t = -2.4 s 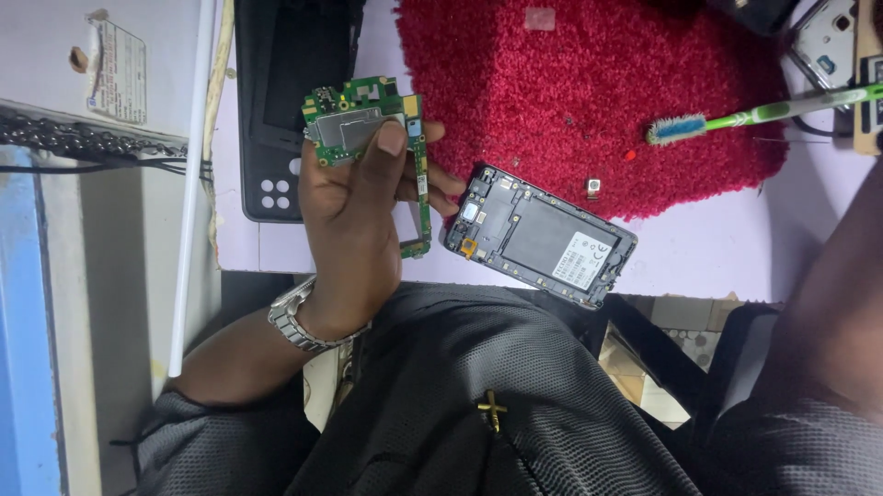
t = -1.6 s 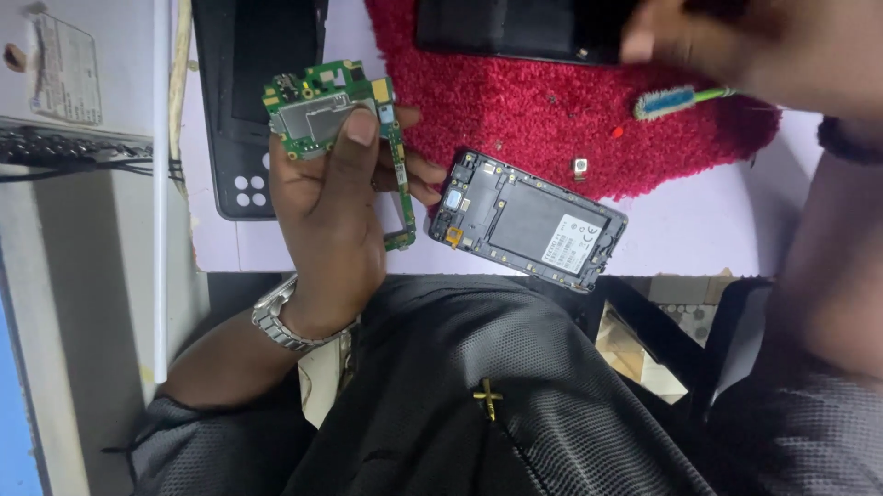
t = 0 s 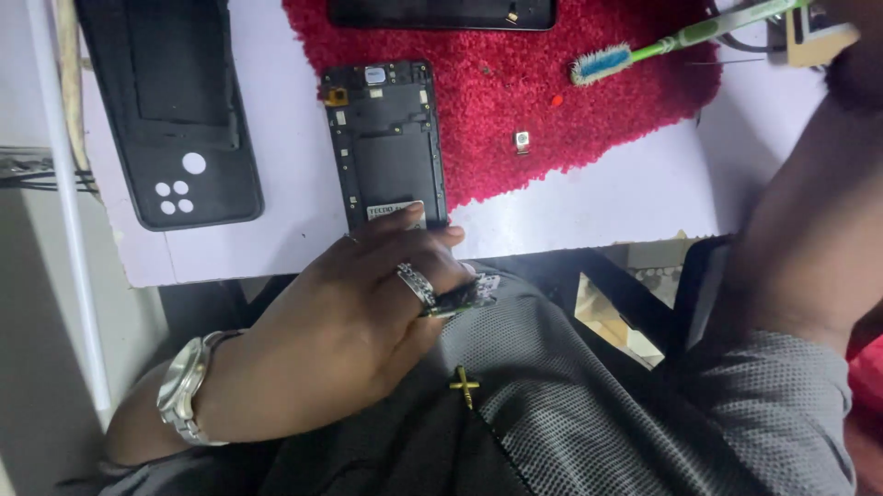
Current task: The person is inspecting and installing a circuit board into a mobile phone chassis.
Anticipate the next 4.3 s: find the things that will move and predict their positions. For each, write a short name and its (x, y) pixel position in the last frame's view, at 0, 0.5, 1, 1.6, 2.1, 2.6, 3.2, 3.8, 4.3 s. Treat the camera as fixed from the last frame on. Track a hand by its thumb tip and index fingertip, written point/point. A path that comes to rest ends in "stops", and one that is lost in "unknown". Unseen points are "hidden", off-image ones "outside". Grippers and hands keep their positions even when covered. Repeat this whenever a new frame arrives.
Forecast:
green circuit board: (462, 296) (459, 305) (532, 342) (535, 343) (537, 333) (518, 301) (447, 253) (424, 279) (466, 256)
phone chassis with white label: (386, 154) (388, 164) (365, 164) stops
tiny black camera module with gold connector: (512, 15) (512, 15) (512, 15) (512, 15) (525, 16) outside hidden hidden hidden
left hand: (446, 314)/(462, 279) (460, 316)/(474, 284) (535, 355)/(507, 356) (537, 357)/(507, 357) (541, 352)/(501, 345) (531, 331)/(549, 322) (465, 288)/(481, 175) (290, 344)/(476, 155) (511, 281)/(415, 204)

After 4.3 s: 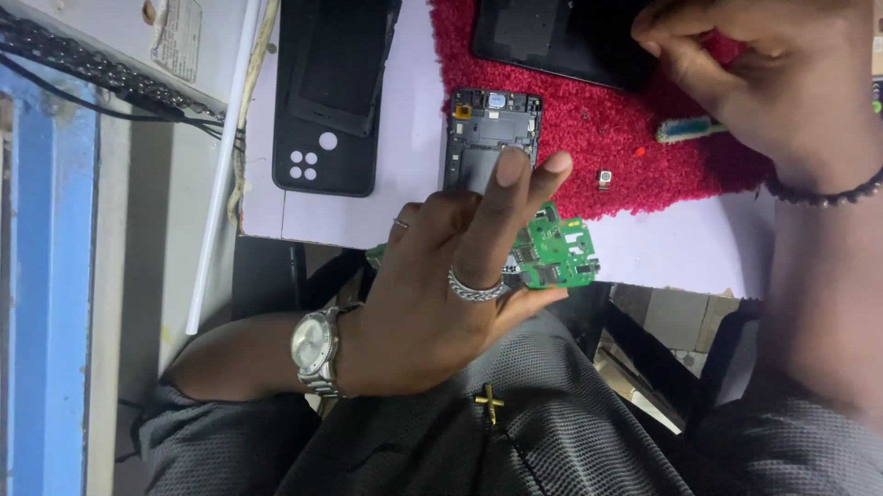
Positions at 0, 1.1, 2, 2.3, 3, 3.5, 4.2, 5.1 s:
green circuit board: (545, 252) (531, 202) (542, 201) (540, 194) (543, 194) (544, 190) stops
tiny black camera module with gold connector: hidden (600, 107) (568, 152) (559, 162) (580, 130) (582, 128) (556, 147) (550, 149)
left hand: (568, 292)/(532, 187) (545, 232)/(587, 182) (536, 216)/(530, 186) (522, 211)/(530, 174) (524, 213)/(531, 170) (523, 219)/(531, 167) (519, 201)/(529, 161) (527, 203)/(526, 150)
right hand: (650, 28)/(647, 34) (593, 121)/(633, 96) (584, 155)/(587, 145) (577, 168)/(584, 152) (598, 131)/(617, 119) (595, 134)/(621, 91) (569, 155)/(587, 136) (565, 156)/(579, 140)

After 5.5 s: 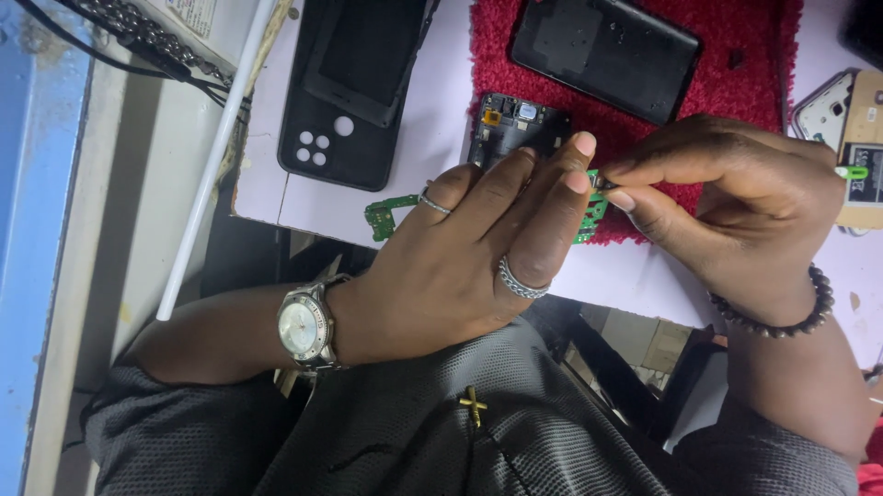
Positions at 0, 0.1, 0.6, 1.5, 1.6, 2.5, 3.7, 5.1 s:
green circuit board: (584, 215) (583, 215) (583, 216) (593, 229) (597, 231) (606, 242) (607, 247) (605, 256)
tiny black camera module with gold connector: (603, 182) (603, 182) (600, 182) (609, 201) (611, 203) (616, 212) (620, 222) (620, 226)
left hand: (566, 226)/(575, 183) (565, 226)/(577, 184) (568, 226)/(578, 184) (586, 232)/(595, 208) (589, 228)/(600, 210) (597, 241)/(597, 231) (592, 243)/(586, 244) (592, 256)/(567, 264)
right hand: (602, 189)/(622, 171) (599, 188)/(620, 173) (597, 192)/(616, 174) (613, 202)/(625, 183) (610, 203)/(625, 186) (620, 220)/(634, 196) (625, 227)/(635, 207) (623, 233)/(636, 212)

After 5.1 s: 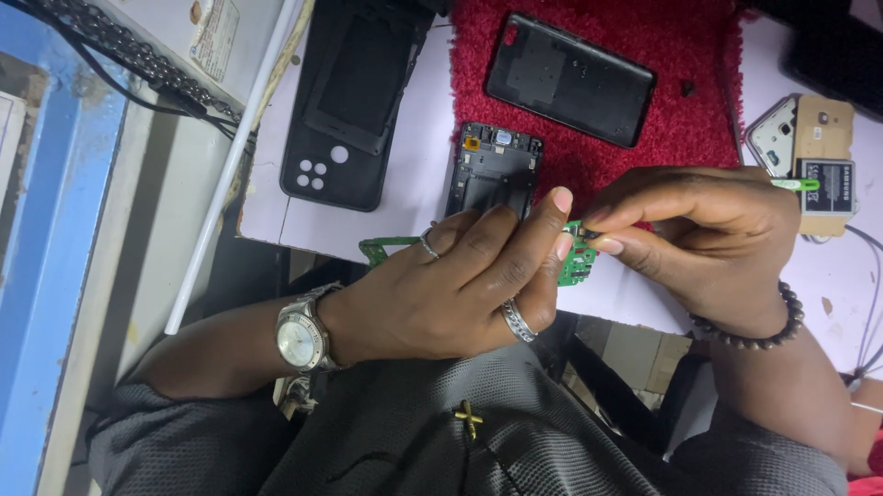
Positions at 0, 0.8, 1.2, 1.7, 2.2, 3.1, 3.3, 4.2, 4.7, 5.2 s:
green circuit board: (571, 258) (572, 261) (574, 265) (568, 245) (572, 247) (540, 218) (538, 219) (514, 222) (531, 233) (505, 210)
tiny black camera module with gold connector: (586, 233) (587, 237) (586, 243) (583, 216) (584, 211) (587, 201) (585, 202) (560, 223) hidden hidden
small square silver camera module: hidden hidden hidden hidden hidden (600, 224) (598, 227) (593, 241) (586, 237) (578, 232)
left hand: (562, 259)/(538, 265) (563, 269)/(554, 258) (556, 266)/(561, 254) (552, 251)/(556, 225) (566, 258)/(564, 220) (498, 188)/(588, 224) (508, 193)/(570, 179) (515, 234)/(514, 182) (539, 250)/(549, 215) (506, 233)/(495, 180)
right hand: (590, 239)/(600, 220) (586, 245)/(597, 223) (588, 250)/(595, 228) (603, 215)/(601, 177) (583, 215)/(590, 206) (621, 188)/(614, 186) (594, 203)/(598, 187) (600, 258)/(580, 242) (606, 240)/(590, 229) (580, 227)/(568, 217)

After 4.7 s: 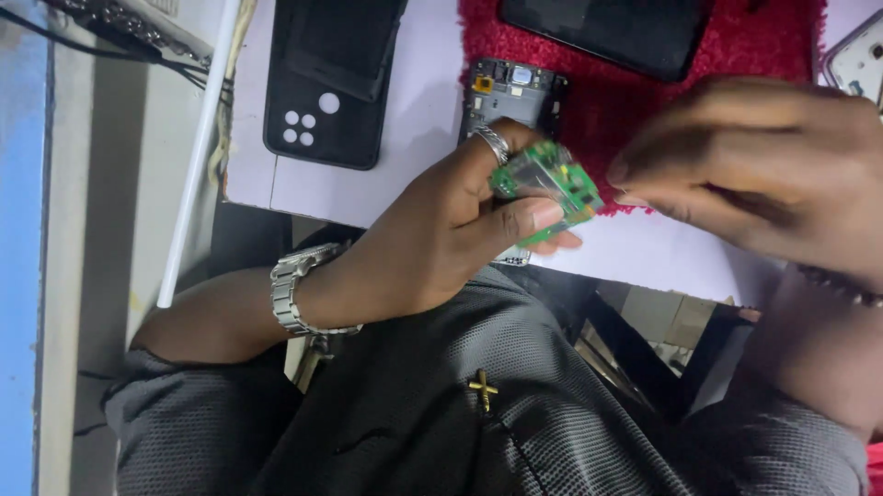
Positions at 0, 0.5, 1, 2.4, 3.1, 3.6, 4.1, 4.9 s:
green circuit board: (544, 190) (513, 162) (511, 166) (587, 118) (564, 154) (570, 156) (580, 159) (546, 116)
small square silver camera module: (611, 191) (602, 186) (591, 180) (633, 170) (604, 197) (591, 199) (583, 201) (607, 135)
left hand: (553, 212)/(567, 167) (514, 191)/(502, 126) (503, 200)/(532, 100) (584, 149)/(646, 31) (556, 197)/(590, 98) (556, 195)/(607, 76) (546, 193)/(610, 79) (553, 153)/(547, 78)
right hand: (636, 197)/(616, 184) (605, 182)/(589, 169) (591, 192)/(607, 170) (627, 168)/(665, 161) (599, 204)/(632, 189) (592, 197)/(616, 184) (592, 195)/(607, 189) (597, 147)/(642, 125)

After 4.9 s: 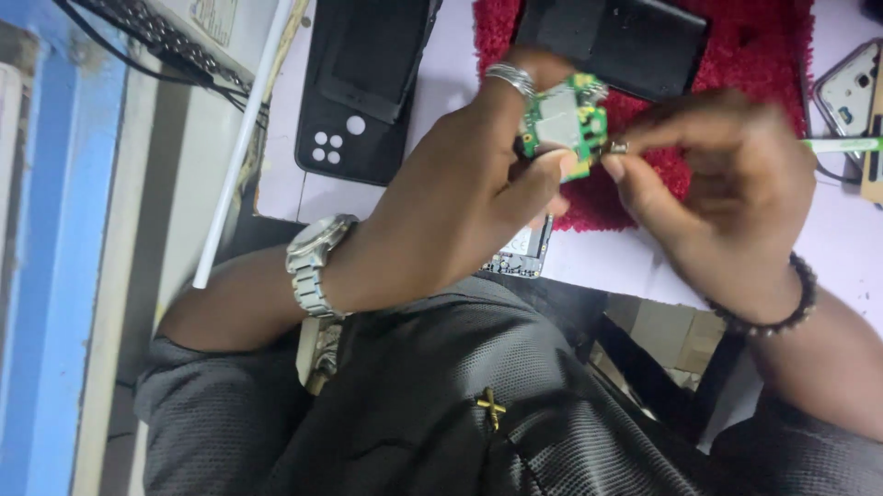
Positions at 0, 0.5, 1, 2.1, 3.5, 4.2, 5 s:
green circuit board: (561, 127) (562, 132) (560, 132) (562, 136) (581, 155) (595, 165) (607, 174)
small square silver camera module: (617, 146) (611, 139) (611, 136) (610, 147) (607, 174) (612, 180) (606, 189)
left hand: (569, 159)/(562, 93) (569, 157)/(551, 119) (567, 157)/(560, 102) (571, 165)/(559, 107) (580, 197)/(576, 136) (581, 209)/(581, 155) (544, 220)/(586, 180)
right hand: (607, 158)/(649, 136) (617, 140)/(644, 136) (616, 139)/(633, 142) (611, 150)/(638, 159) (617, 177)/(634, 196) (600, 176)/(633, 173) (602, 189)/(625, 184)

